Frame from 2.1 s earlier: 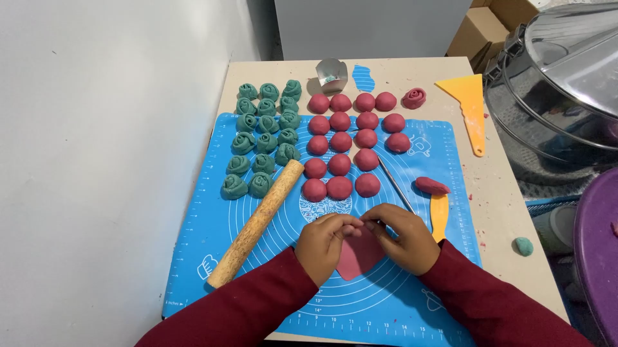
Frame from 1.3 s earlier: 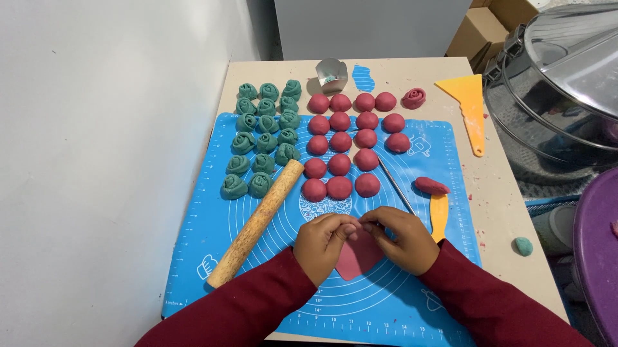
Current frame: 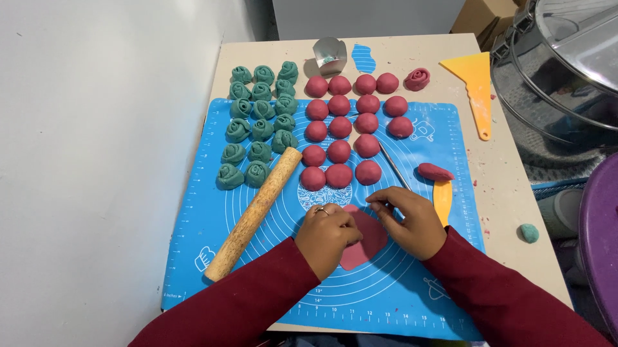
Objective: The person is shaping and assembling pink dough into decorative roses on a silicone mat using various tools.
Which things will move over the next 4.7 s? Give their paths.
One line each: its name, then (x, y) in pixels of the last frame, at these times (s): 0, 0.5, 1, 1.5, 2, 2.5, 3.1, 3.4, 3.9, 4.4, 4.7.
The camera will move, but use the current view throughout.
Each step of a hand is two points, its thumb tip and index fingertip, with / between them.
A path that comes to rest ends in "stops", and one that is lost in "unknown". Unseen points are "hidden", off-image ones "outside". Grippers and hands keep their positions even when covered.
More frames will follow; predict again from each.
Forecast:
small yellow plastic scraper: (442, 201) (442, 201) (442, 201) (442, 201) (442, 201) (449, 219) (463, 213) (461, 165) (390, 224) (379, 232) (377, 232)
left hand: (353, 237)/(357, 238) (346, 234)/(346, 234) (353, 236)/(349, 235) (355, 238)/(353, 236) (349, 233)/(353, 237) (357, 232)/(354, 235) (332, 221)/(344, 215) (337, 227)/(345, 224) (353, 238)/(351, 235) (349, 236)/(350, 236) (349, 235)/(351, 236)
right hand: (375, 203)/(366, 199) (368, 233)/(360, 229) (360, 233)/(358, 233) (382, 215)/(372, 214) (443, 194)/(456, 181) (434, 199)/(456, 191) (454, 193)/(469, 185) (469, 150)/(484, 147) (394, 219)/(388, 205) (388, 228)/(377, 223) (388, 227)/(379, 224)

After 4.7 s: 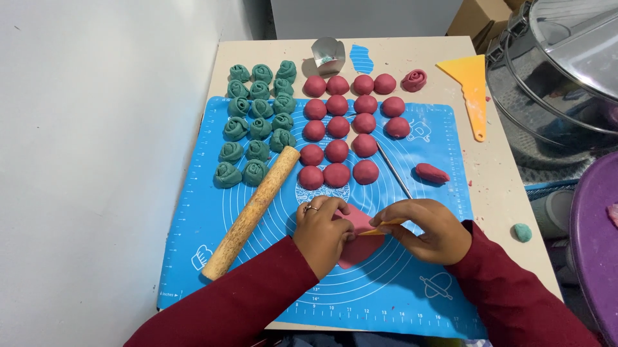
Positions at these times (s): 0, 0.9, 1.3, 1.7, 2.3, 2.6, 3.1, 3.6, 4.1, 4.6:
small yellow plastic scraper: (383, 227) (383, 232) (398, 226) (407, 223) (388, 191) (369, 197) (360, 202) (353, 207) (349, 205) (350, 199)
left hand: (348, 234)/(349, 235) (346, 233)/(349, 234) (343, 232)/(348, 233) (338, 225)/(338, 210) (370, 267)/(327, 200) (367, 263)/(325, 204) (364, 252)/(325, 204) (353, 236)/(323, 198) stops
right hand: (386, 226)/(378, 222) (390, 227)/(383, 231) (396, 223)/(388, 226) (404, 219)/(395, 222) (405, 191)/(411, 156) (387, 202)/(388, 163) (378, 207)/(379, 169) (367, 209)/(366, 192) (367, 205)/(362, 192) (369, 206)/(361, 198)

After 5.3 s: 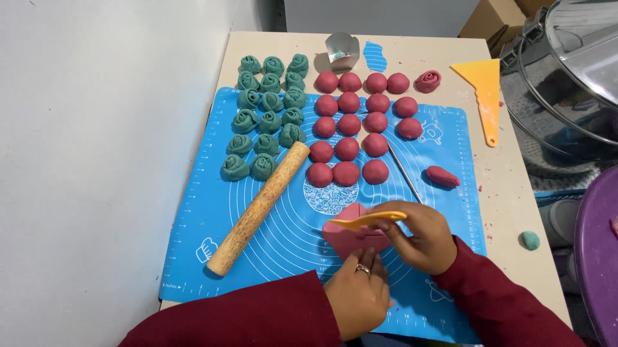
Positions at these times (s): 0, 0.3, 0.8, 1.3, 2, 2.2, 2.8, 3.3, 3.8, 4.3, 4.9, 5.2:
small yellow plastic scraper: (367, 220) (357, 225) (357, 227) (338, 223) (317, 224) (306, 225) (338, 208) (400, 252) (389, 251) (385, 249) (379, 259) (382, 276)
flat pink dough sheet: (355, 238) (354, 239) (353, 239) (348, 242) (341, 245) (339, 247) (358, 236) (358, 236) (366, 229) (367, 227) (366, 230) (363, 236)
left hand: (395, 304)/(384, 268) (394, 303)/(385, 271) (394, 302)/(386, 272) (391, 303)/(386, 273) (388, 302)/(381, 280) (368, 291)/(378, 279) (404, 312)/(381, 306) (354, 210)/(360, 209) (356, 217)/(363, 215) (359, 232)/(357, 232) (357, 230)/(355, 235) (354, 229)/(355, 235)
right hand: (379, 225)/(369, 212) (376, 226)/(361, 217) (376, 227)/(361, 219) (346, 223)/(338, 217) (328, 222)/(317, 219) (316, 224)/(310, 227) (357, 208)/(346, 201) (405, 255)/(403, 241) (392, 257)/(389, 242) (385, 255)/(383, 240) (374, 268)/(371, 257) (380, 278)/(377, 268)

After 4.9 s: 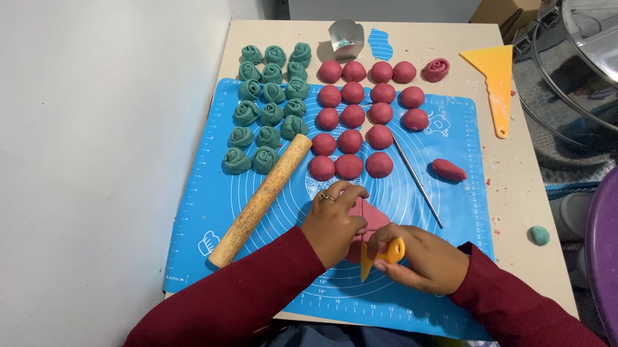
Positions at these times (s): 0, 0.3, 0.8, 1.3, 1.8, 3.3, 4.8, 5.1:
small yellow plastic scraper: (382, 256) (385, 274) (439, 241) (440, 252) (456, 227) stops
flat pink dough sheet: (370, 226) (367, 232) (364, 231) (364, 231) (362, 230) (364, 239) stops
left hand: (360, 226)/(358, 231) (358, 225)/(359, 231) (326, 213)/(336, 215) (327, 214)/(338, 214) (332, 216)/(342, 206) (352, 215)/(361, 213) (357, 234)/(356, 230) (362, 232)/(354, 218)
right hand: (377, 265)/(374, 254) (383, 276)/(380, 265) (434, 224)/(434, 220) (432, 233)/(432, 227) (383, 231)/(382, 216) (381, 231)/(371, 212) (375, 226)/(367, 218) (377, 223)/(367, 215)

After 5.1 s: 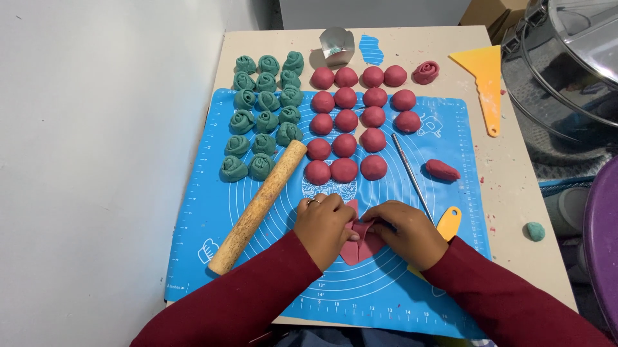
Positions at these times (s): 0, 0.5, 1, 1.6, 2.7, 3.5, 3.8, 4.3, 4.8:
right hand: (373, 224)/(363, 217) (375, 225)/(364, 216) (379, 233)/(370, 222) (377, 239)/(371, 230) (360, 232)/(362, 221) (368, 228)/(356, 220) (369, 230)/(358, 224) (371, 230)/(357, 228) (364, 229)/(359, 226)

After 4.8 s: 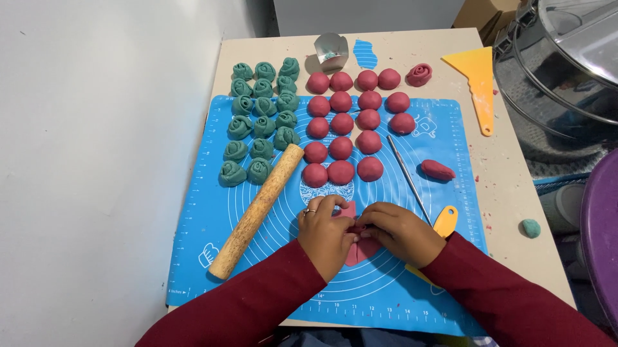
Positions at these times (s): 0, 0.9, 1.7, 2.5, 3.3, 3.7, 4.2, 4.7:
flat pink dough sheet: (360, 243) (359, 240) (356, 240) (360, 240) (361, 240) (360, 239) (367, 236) (366, 229)
left hand: (353, 236)/(352, 229) (357, 229)/(352, 228) (336, 219)/(341, 213) (357, 255)/(350, 203) (362, 260)/(351, 200) (369, 270)/(354, 205) (360, 249)/(357, 234) (367, 235)/(377, 229)
right hand: (362, 230)/(356, 227) (364, 229)/(360, 226) (383, 228)/(379, 220) (386, 240)/(382, 231) (375, 243)/(376, 226) (378, 231)/(371, 215) (378, 222)/(375, 211) (383, 219)/(381, 212)

